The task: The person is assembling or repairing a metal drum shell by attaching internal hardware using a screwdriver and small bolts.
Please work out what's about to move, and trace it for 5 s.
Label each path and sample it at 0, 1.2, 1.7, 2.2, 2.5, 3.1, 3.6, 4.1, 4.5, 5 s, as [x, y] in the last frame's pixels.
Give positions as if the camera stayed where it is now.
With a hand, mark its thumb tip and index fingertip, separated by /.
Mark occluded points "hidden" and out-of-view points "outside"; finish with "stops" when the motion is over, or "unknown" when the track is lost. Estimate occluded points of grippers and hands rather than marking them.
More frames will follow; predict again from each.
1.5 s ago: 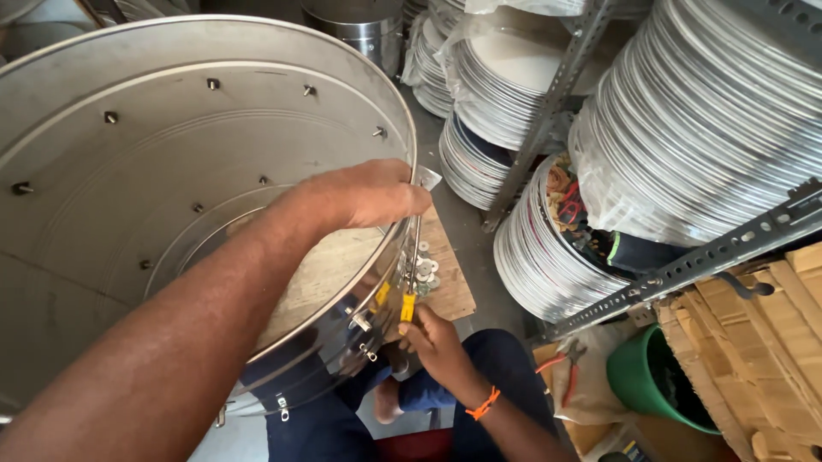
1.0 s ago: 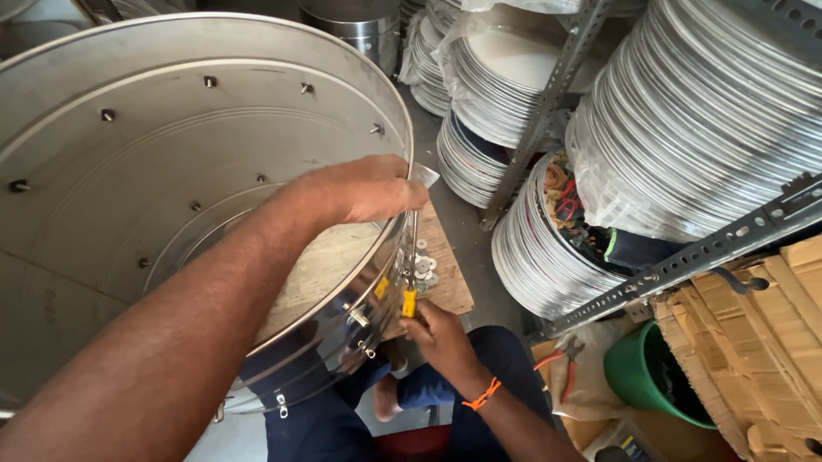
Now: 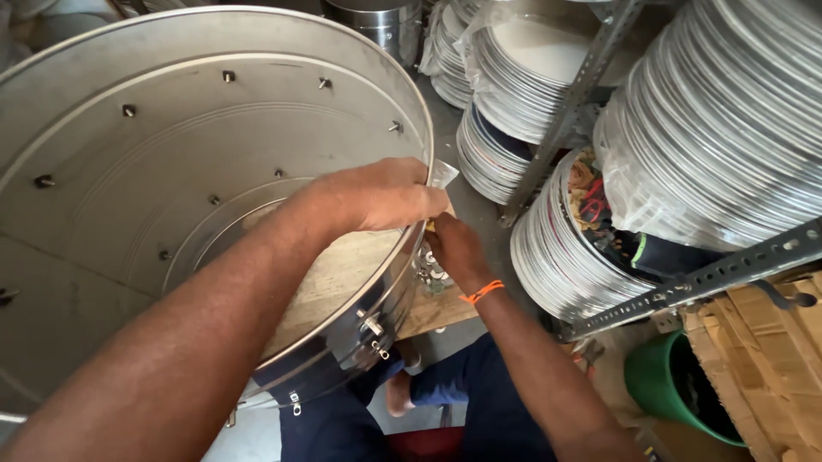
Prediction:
yellow-handled screwdriver: [430, 225] [503, 281] [485, 195] [442, 179] [440, 180] [449, 264] [431, 266] [432, 259] [520, 244] [496, 320]
left hand: [437, 202]/[427, 203] [404, 210]/[413, 214] [405, 216]/[417, 215] [419, 220]/[415, 207] [411, 228]/[415, 208] [405, 223]/[415, 209] [413, 217]/[412, 209] [402, 219]/[409, 212] [399, 215]/[412, 213] [403, 207]/[415, 201]
right hand: [426, 233]/[430, 220] [494, 314]/[494, 309] [454, 221]/[453, 228] [437, 208]/[429, 218] [436, 205]/[435, 217] [432, 226]/[439, 198] [431, 225]/[428, 200] [429, 224]/[440, 217] [490, 245]/[492, 243] [496, 345]/[493, 347]

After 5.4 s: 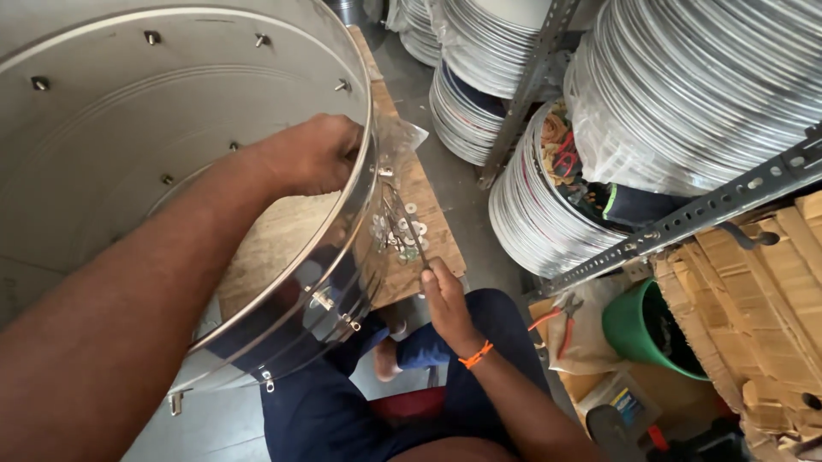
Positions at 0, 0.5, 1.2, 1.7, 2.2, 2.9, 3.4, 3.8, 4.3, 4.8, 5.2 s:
yellow-handled screwdriver: [419, 249] [408, 231] [395, 285] [358, 90] [390, 53] [392, 236] [399, 226] [383, 108] [367, 61] [376, 290] [389, 258]
chrome eye-bolt lug: [387, 172] [386, 170] [363, 175] [377, 174] [385, 175] [386, 173] [387, 172] [387, 175] [378, 176] stops
left hand: [358, 171]/[370, 159] [355, 173]/[365, 164] [354, 168]/[368, 160] [363, 183]/[374, 167] [353, 176]/[364, 169] [352, 176]/[371, 164] [357, 174]/[371, 169] [353, 176]/[369, 178] [353, 179]/[368, 178] [351, 172]/[367, 166] [359, 173]/[368, 177]
right hand: [426, 272]/[425, 282] [411, 251]/[408, 261] [404, 352]/[382, 302] [340, 108]/[357, 62] [376, 27]/outside [385, 268]/[394, 261] [396, 253]/[393, 243] [377, 91]/[374, 80] [344, 24]/[346, 2] [384, 348]/[359, 344] [382, 305]/[382, 287]

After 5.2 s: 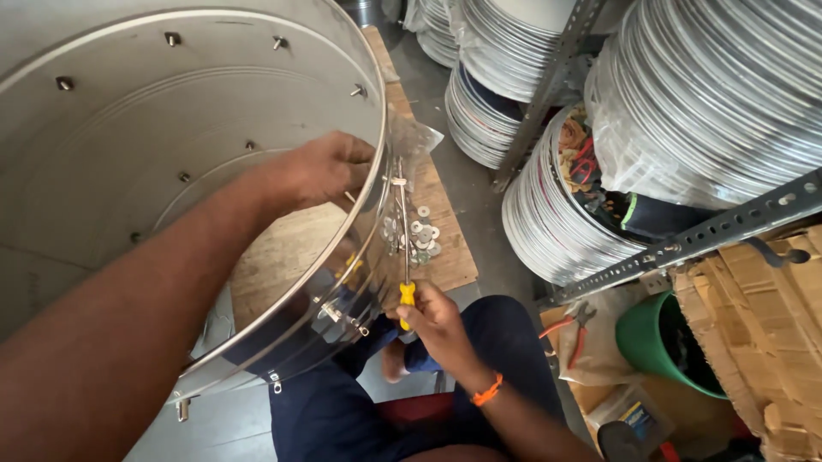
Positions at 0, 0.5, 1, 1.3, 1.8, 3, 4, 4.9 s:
yellow-handled screwdriver: [407, 263] [420, 122] [343, 275] [394, 294] [424, 154] [408, 163] [427, 249] [404, 257]
left hand: [381, 179]/[390, 183] [371, 175]/[383, 188] [370, 204]/[392, 200] [370, 182]/[387, 182] [375, 184]/[383, 188] [375, 181]/[380, 183] [370, 184]/[388, 182] [386, 182]/[383, 190]
right hand: [400, 310]/[400, 292] [415, 111]/[408, 93] [354, 274]/[330, 228] [378, 349]/[366, 327] [422, 205]/[406, 155] [419, 147]/[398, 128] [413, 208]/[414, 194] [402, 190]/[398, 193]

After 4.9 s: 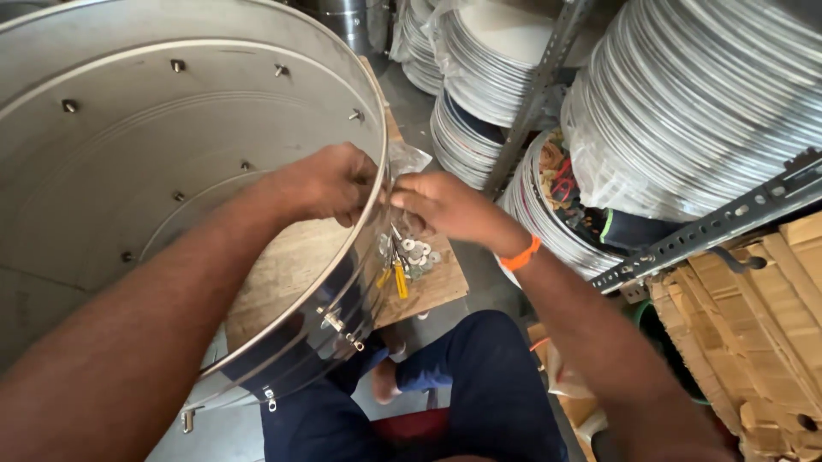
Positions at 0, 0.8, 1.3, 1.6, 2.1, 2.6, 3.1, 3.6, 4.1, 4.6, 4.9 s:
chrome eye-bolt lug: [390, 198] [396, 201] [395, 197] [395, 196] [401, 204] [402, 201] [400, 201] [401, 203] [415, 202] [418, 204] [425, 199]
left hand: [384, 196]/[381, 204] [378, 201]/[384, 202] [382, 205]/[378, 198] [384, 210]/[379, 195] [373, 205]/[383, 207] [386, 208]/[390, 199] [385, 207]/[390, 197] [386, 204]/[393, 195] [392, 202]/[397, 200] stops
right hand: [400, 204]/[396, 207] [406, 208]/[406, 193] [400, 193]/[390, 215] [399, 192]/[390, 216] [411, 209]/[417, 199] [407, 203]/[410, 221] [406, 202]/[407, 211] [410, 203]/[414, 216] [416, 202]/[416, 215] [417, 209]/[420, 207] [433, 191]/[427, 204]

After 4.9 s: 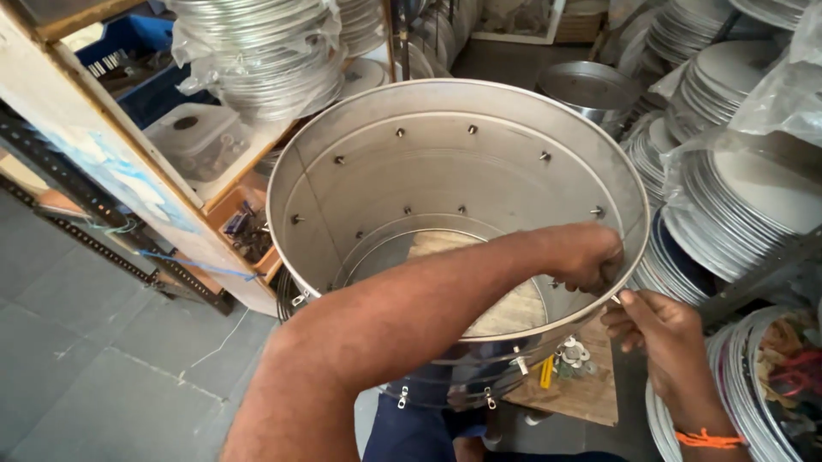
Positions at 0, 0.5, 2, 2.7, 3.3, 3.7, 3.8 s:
right hand: [632, 297]/[616, 305] [636, 294]/[623, 314] [615, 295]/[604, 321] [624, 293]/[612, 322] [623, 303]/[612, 317] [623, 296]/[607, 315] [631, 298]/[619, 305]

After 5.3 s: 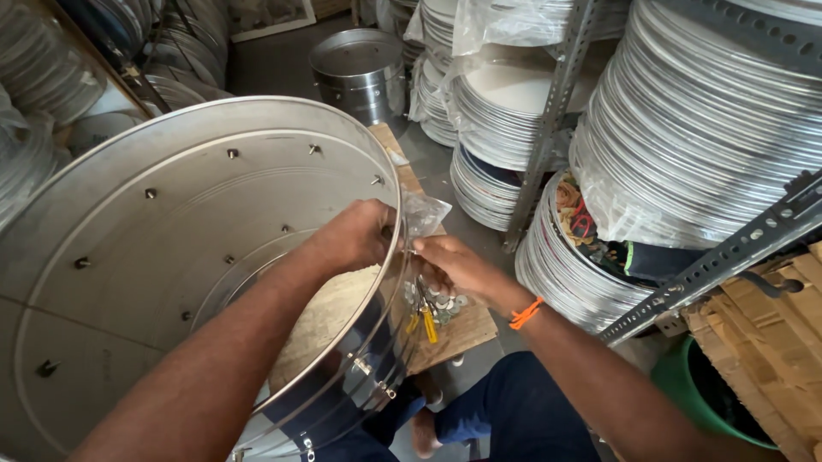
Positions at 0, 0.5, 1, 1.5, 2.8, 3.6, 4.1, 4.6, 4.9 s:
right hand: [420, 242]/[412, 267] [423, 253]/[423, 259] [417, 264]/[416, 246] [415, 249]/[409, 266] [415, 249]/[409, 268] [415, 250]/[397, 264] [417, 254]/[419, 269] [413, 261]/[422, 252] [411, 256]/[405, 265]

